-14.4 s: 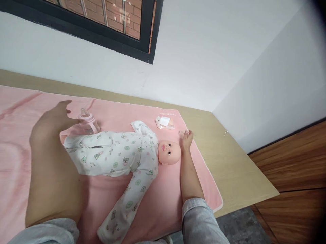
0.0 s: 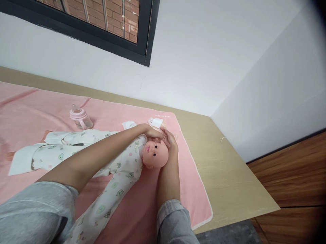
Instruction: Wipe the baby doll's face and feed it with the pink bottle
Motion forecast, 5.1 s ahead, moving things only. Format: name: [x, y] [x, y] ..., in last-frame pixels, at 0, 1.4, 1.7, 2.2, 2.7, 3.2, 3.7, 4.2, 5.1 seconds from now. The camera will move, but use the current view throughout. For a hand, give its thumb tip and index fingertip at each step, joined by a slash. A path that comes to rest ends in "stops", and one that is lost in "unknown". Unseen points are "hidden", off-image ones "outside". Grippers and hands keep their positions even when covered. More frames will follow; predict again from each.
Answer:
white wipe: [157, 123] [156, 127] [139, 130] [134, 131] [133, 134] [143, 152] [142, 153] [142, 149] [146, 145]
baby doll in white pajamas: [113, 155] [103, 149] stops
right hand: [164, 129]/[162, 128] [159, 124]/[160, 120] [145, 126]/[145, 121] [139, 127]/[139, 117] [151, 127]/[152, 114] [163, 133]/[165, 130] stops

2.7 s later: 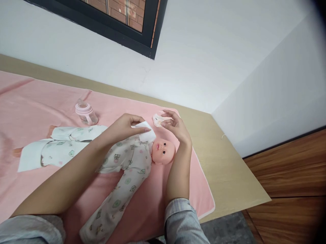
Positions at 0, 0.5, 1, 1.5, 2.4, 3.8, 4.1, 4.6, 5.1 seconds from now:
white wipe: [146, 132] [153, 149] [153, 150] [152, 146] [155, 142] [156, 143] [155, 147] [154, 147] [153, 144]
left hand: [152, 130]/[146, 131] [152, 146]/[147, 148] [152, 147]/[148, 148] [150, 144]/[146, 146] [153, 141]/[157, 143] [155, 143]/[155, 146] [154, 146]/[151, 149] [153, 146]/[152, 148] [153, 143]/[152, 146]
right hand: [163, 125]/[163, 111] [169, 130]/[170, 126] stops

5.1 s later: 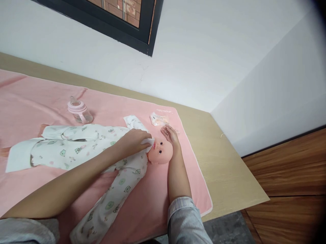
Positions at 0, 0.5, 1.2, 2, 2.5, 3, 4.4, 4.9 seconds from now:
white wipe: [149, 144] [151, 142] [152, 146] [152, 143] [142, 127] [154, 122] [160, 118] [160, 118]
left hand: [149, 143]/[147, 145] [150, 141]/[150, 143] [153, 145]/[149, 148] [153, 141]/[151, 145] [146, 128]/[147, 129] [129, 118]/[131, 113] [76, 114]/[73, 100] [81, 114]/[76, 100]
right hand: [166, 127]/[167, 126] [166, 127]/[167, 126] [166, 127]/[167, 126] [166, 126]/[167, 126] [165, 122]/[164, 126] [160, 124]/[157, 125] [176, 127]/[180, 122] [174, 133]/[183, 127]

